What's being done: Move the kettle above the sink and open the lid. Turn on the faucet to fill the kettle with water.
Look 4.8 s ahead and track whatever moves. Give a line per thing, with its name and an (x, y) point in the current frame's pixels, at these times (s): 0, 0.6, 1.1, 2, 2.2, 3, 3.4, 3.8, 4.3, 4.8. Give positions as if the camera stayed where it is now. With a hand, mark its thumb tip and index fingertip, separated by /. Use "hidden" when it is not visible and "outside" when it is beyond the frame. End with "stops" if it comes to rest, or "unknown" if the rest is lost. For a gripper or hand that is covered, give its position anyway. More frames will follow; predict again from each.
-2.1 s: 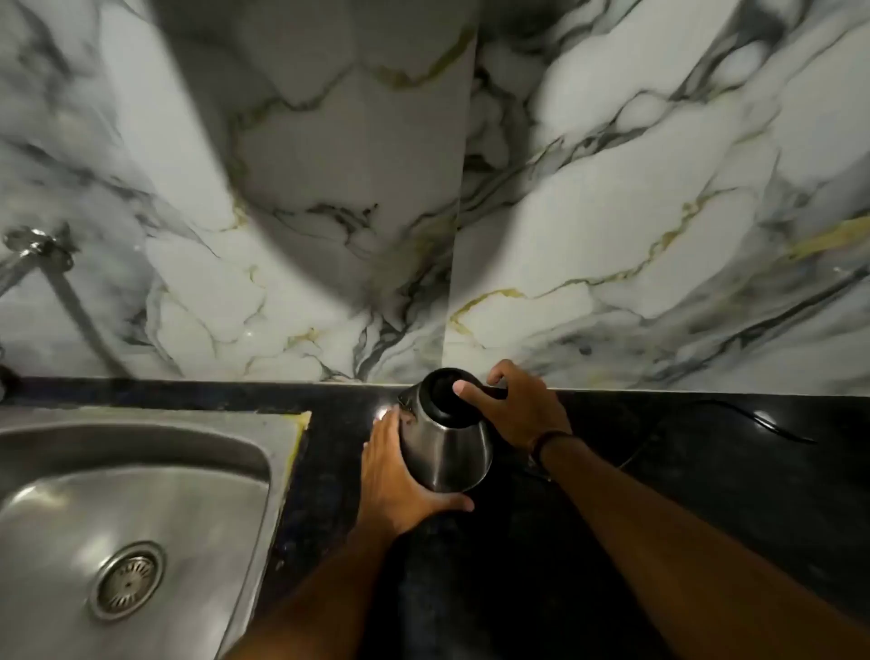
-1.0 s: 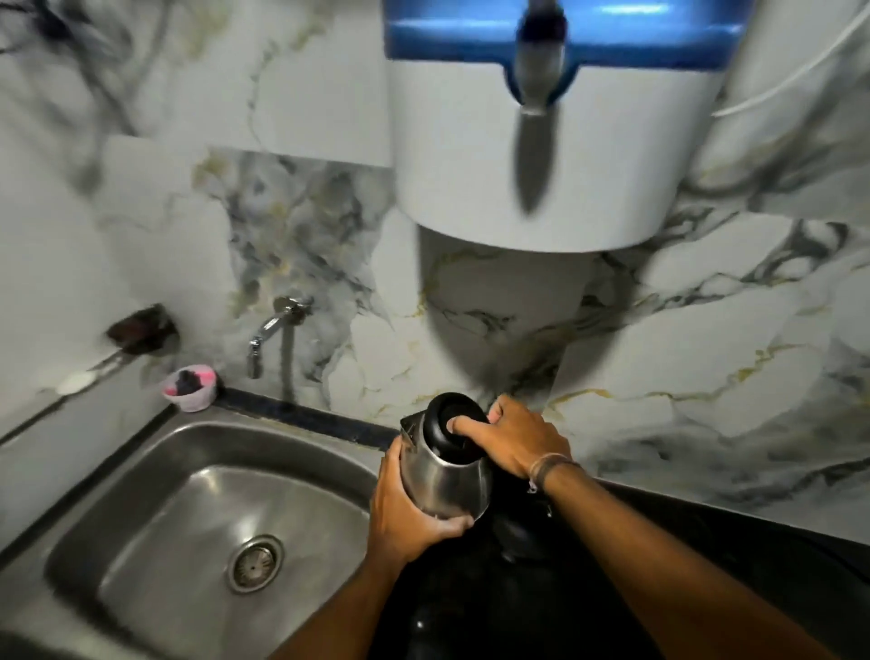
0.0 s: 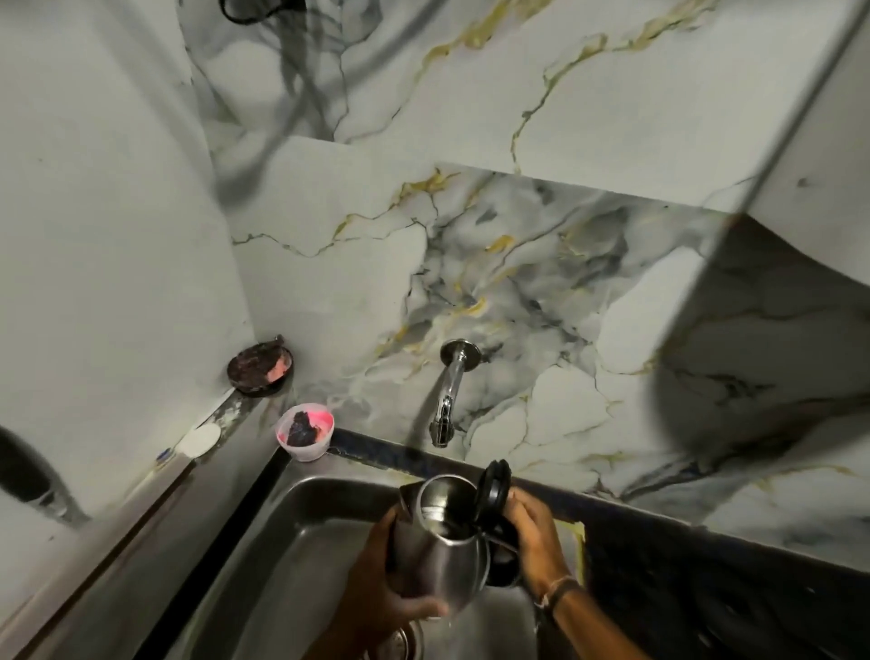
steel electric kettle with black lid and handle: (443, 544) (422, 531) (433, 539) (429, 546) (425, 550) (424, 520) (427, 514) (428, 519) (425, 524) (427, 526)
left hand: (449, 612)/(406, 503) (429, 491)/(430, 446) (442, 544)/(439, 469) (479, 545)/(480, 465) (463, 491)/(447, 455) (442, 443)/(450, 431) stops
right hand: (499, 496)/(490, 519) (474, 471)/(478, 512) (503, 475)/(490, 510) (489, 493)/(484, 513) (489, 499)/(482, 516) (480, 474)/(477, 494) (475, 471)/(474, 490) (481, 479)/(479, 497) stops

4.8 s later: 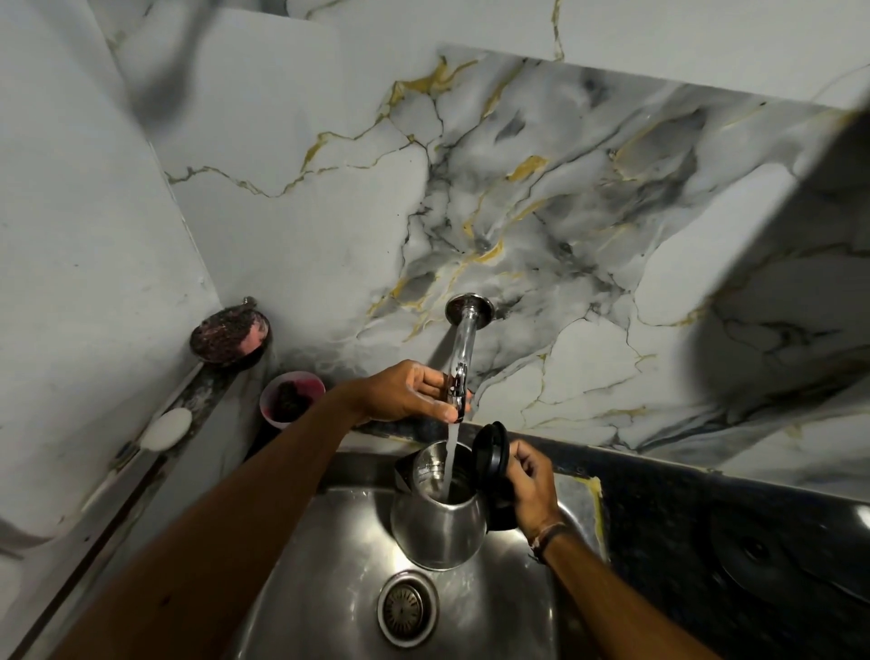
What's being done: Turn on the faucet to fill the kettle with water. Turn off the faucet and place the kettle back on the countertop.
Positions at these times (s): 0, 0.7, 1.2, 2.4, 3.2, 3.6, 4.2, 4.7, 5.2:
steel electric kettle with black lid and handle: (442, 505) (444, 507) (446, 508) (446, 514) (446, 515) (447, 517) (470, 523) (613, 600) (843, 609)
left hand: (451, 418)/(468, 398) (448, 418)/(464, 400) (446, 418)/(463, 401) (443, 418)/(459, 399) (446, 419)/(460, 400) (450, 422)/(451, 406) (478, 419)/(427, 387) outside/(563, 537) outside/(764, 547)
right hand: (499, 457)/(498, 474) (501, 460)/(500, 477) (501, 461)/(501, 478) (501, 465)/(503, 482) (496, 465)/(500, 483) (499, 467)/(502, 484) (527, 472)/(531, 492) (705, 544)/(697, 563) outside

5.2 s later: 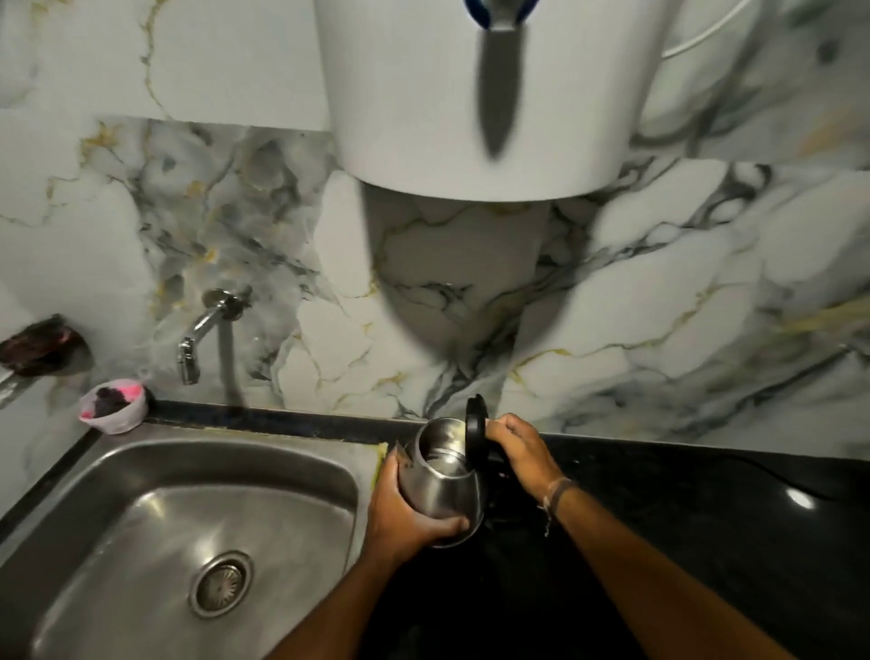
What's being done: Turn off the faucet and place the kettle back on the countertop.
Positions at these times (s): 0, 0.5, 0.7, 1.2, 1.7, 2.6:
steel electric kettle with black lid and handle: (443, 480) (504, 459) (508, 451) (512, 454) (514, 448) (518, 459)
left hand: (468, 528)/(416, 450) (536, 504)/(476, 432) (538, 493)/(479, 428) (541, 493)/(479, 434) (542, 487)/(488, 428) (543, 497)/(486, 443)
right hand: (477, 422)/(493, 443) (503, 419)/(537, 427) (506, 414)/(538, 421) (514, 418)/(547, 427) (514, 411)/(546, 420) (522, 425)/(552, 432)

